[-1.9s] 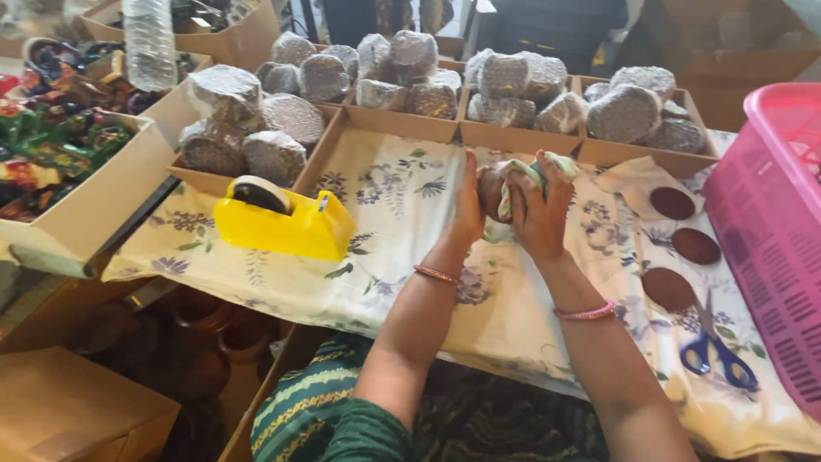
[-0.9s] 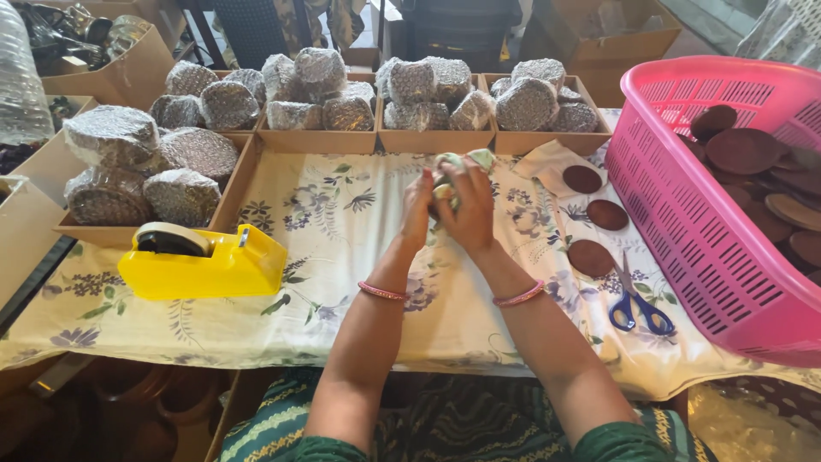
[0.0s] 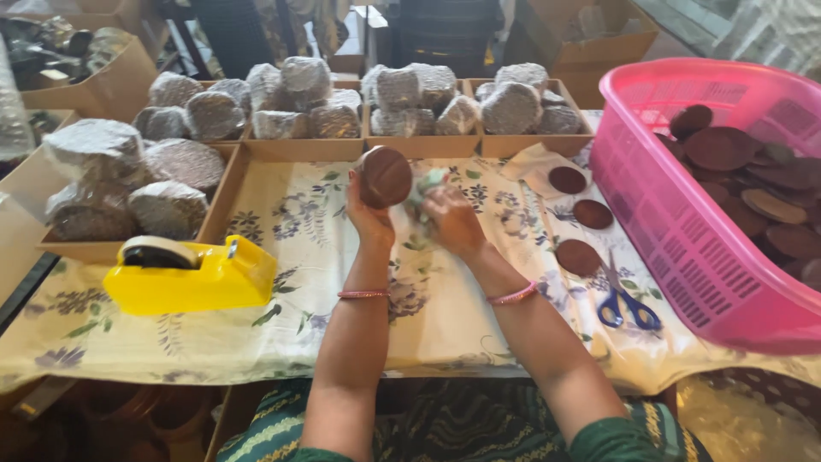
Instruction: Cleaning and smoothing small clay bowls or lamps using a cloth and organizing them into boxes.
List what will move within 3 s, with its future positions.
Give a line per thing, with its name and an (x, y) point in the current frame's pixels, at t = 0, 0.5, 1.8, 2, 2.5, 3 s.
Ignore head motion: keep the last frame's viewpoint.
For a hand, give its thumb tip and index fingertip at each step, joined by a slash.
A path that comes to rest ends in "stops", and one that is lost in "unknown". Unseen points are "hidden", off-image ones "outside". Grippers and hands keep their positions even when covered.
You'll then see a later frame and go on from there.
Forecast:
floral wiping cloth: (427, 195) (474, 195) stops
brown curved coaster holder: (384, 177) (403, 185) (428, 206) stops
large dark brown disc: hidden hidden (765, 157) (785, 154) stops
left hand: (346, 176)/(361, 164) (427, 195)/(405, 193) (440, 220)/(421, 208) stops
right hand: (425, 223)/(421, 211) (475, 138)/(483, 112) (813, 134)/(807, 121) (820, 141)/(817, 127) (780, 225)/(793, 227) (782, 205)/(775, 202)

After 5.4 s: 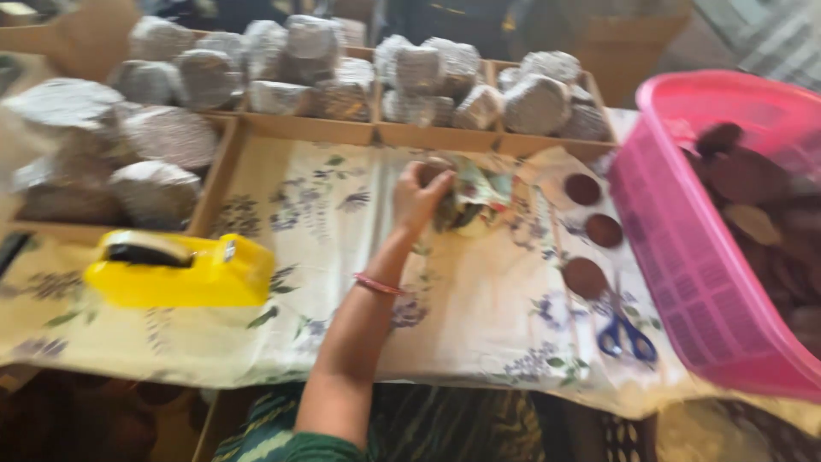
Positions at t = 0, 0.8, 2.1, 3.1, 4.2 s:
brown curved coaster holder: (434, 173) (444, 181) (425, 197) stops
left hand: (451, 176)/(440, 169) (454, 188)/(439, 185) (432, 213)/(423, 206) (438, 219)/(428, 207) (439, 219)/(427, 209)

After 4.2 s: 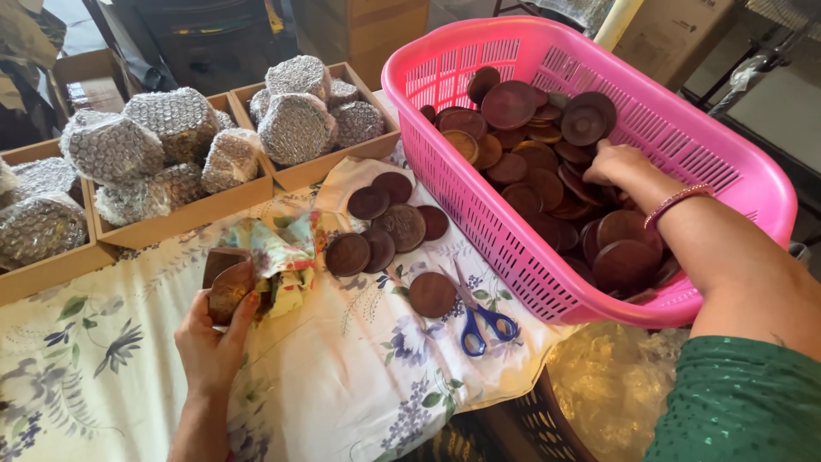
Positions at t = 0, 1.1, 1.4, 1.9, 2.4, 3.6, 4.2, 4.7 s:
brown curved coaster holder: (230, 282) (232, 277) (230, 278) (229, 279) (232, 277) (211, 245) (180, 264) (197, 276)
handful of brown discs: hidden (579, 131) (575, 137) (602, 113) (607, 116) (644, 111) (335, 202) (350, 227)
left hand: (250, 299)/(233, 293) (253, 294)/(237, 288) (252, 294)/(235, 287) (253, 296)/(236, 289) (257, 293)/(240, 288) (244, 264)/(209, 268) (223, 287)/(194, 279) (236, 295)/(208, 289)
right hand: (584, 180)/(608, 148) (571, 164)/(550, 148) (570, 163)/(559, 147) (596, 161)/(582, 119) (629, 153)/(609, 136) (658, 115)/(641, 108) (345, 227)/(332, 222) (364, 231)/(347, 222)

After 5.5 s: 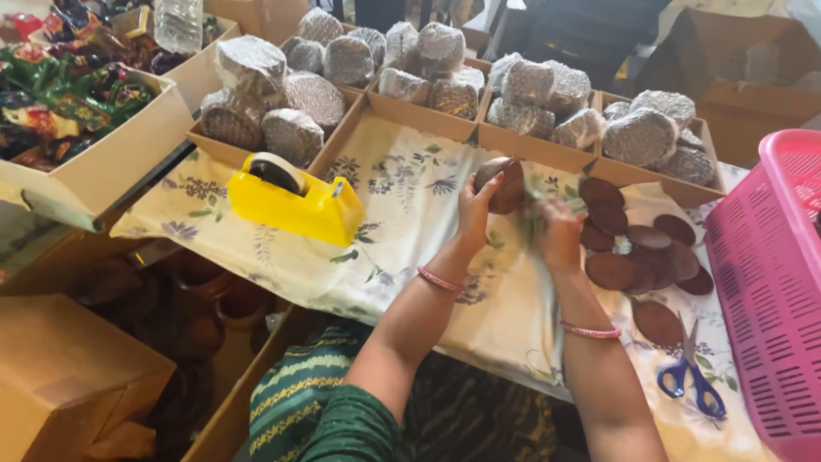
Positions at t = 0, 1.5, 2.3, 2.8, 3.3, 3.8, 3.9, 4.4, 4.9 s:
floral wiping cloth: (541, 212) (510, 191) (546, 196) (545, 189) (563, 218) (522, 193) (552, 198) (526, 229) (530, 206)
brown curved coaster holder: (500, 185) (487, 183) (515, 219) (513, 206) (536, 232) (499, 212) (520, 220) (516, 203) (514, 206)
left hand: (496, 174)/(494, 171) (502, 182)/(482, 159) (506, 182)/(539, 197) (488, 172)/(534, 178) (529, 205)/(549, 216) (492, 183)/(514, 185) (507, 186)/(523, 201) (503, 178)/(532, 188) (500, 176)/(531, 181)
right hand: (543, 218)/(531, 205) (511, 236)/(539, 189) (540, 207)/(557, 179) (527, 213)/(553, 178) (578, 201)/(576, 189) (517, 218)/(527, 184) (544, 207)/(558, 183) (541, 216)/(549, 212) (531, 230)/(531, 214)

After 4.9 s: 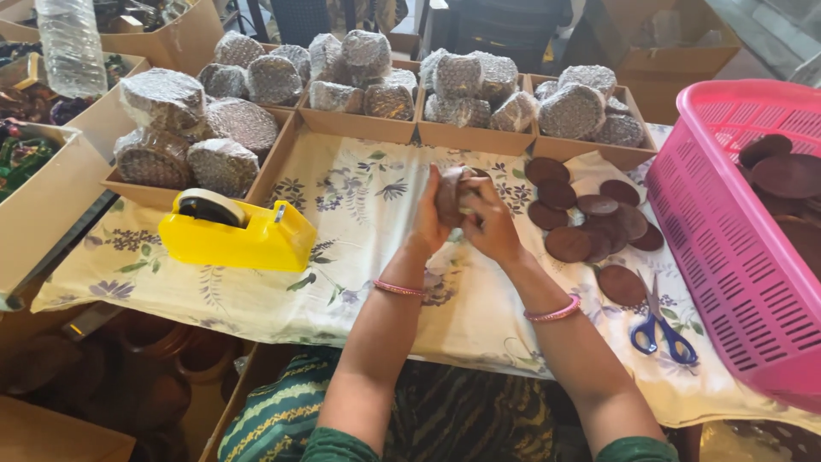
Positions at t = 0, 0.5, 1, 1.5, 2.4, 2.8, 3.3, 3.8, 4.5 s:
floral wiping cloth: (467, 193) (482, 179) (483, 193) (477, 165) (500, 194) (493, 197) (487, 194) (476, 183) (504, 183)
brown curved coaster holder: (453, 195) (468, 202) (470, 185) (459, 189) (477, 194) (472, 191) (472, 192) (470, 185) (481, 191)
left hand: (433, 169)/(464, 168) (461, 181)/(471, 169) (453, 178)/(479, 173) (451, 171)/(477, 170) (473, 190)/(474, 162) (460, 181)/(470, 168) (478, 190)/(475, 162) (465, 176)/(470, 164) (472, 190)/(467, 167)
right hand: (472, 215)/(468, 199) (473, 210)/(475, 185) (478, 204)/(474, 192) (479, 207)/(477, 188) (483, 191)/(493, 178) (481, 201)/(488, 186) (482, 202)/(487, 185) (479, 200)/(477, 183) (482, 201)/(485, 182)

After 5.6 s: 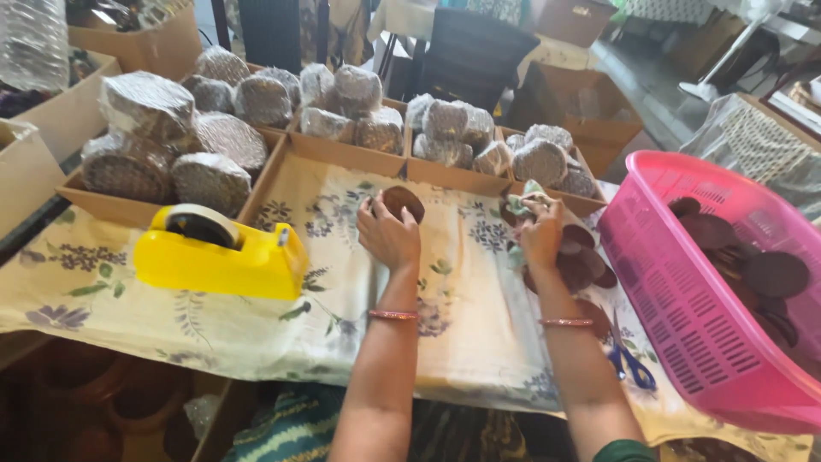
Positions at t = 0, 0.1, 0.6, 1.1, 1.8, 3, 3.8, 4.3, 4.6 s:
floral wiping cloth: (525, 203) (541, 200) (530, 214) (460, 210) (435, 214) (478, 239) (456, 208) (502, 188) (438, 218)
brown curved coaster holder: (402, 205) (398, 211) (392, 220) stops
small brown disc: (511, 212) (511, 212) (518, 214) (458, 221) (439, 201) (460, 229) (432, 205) (456, 229) (446, 205)
left hand: (405, 209)/(378, 194) (408, 211)/(380, 194) (478, 234)/(477, 230) (435, 202)/(457, 206) (398, 201)/(435, 202) (468, 239)/(463, 221) (414, 199)/(429, 193) (442, 210)/(454, 216) (420, 199)/(444, 205)
right hand: (528, 220)/(524, 200) (524, 213)/(531, 202) (507, 229)/(537, 207) (455, 235)/(461, 218) (436, 255)/(433, 233) (485, 223)/(493, 206) (463, 245)/(452, 227) (479, 223)/(486, 191) (453, 250)/(442, 233)

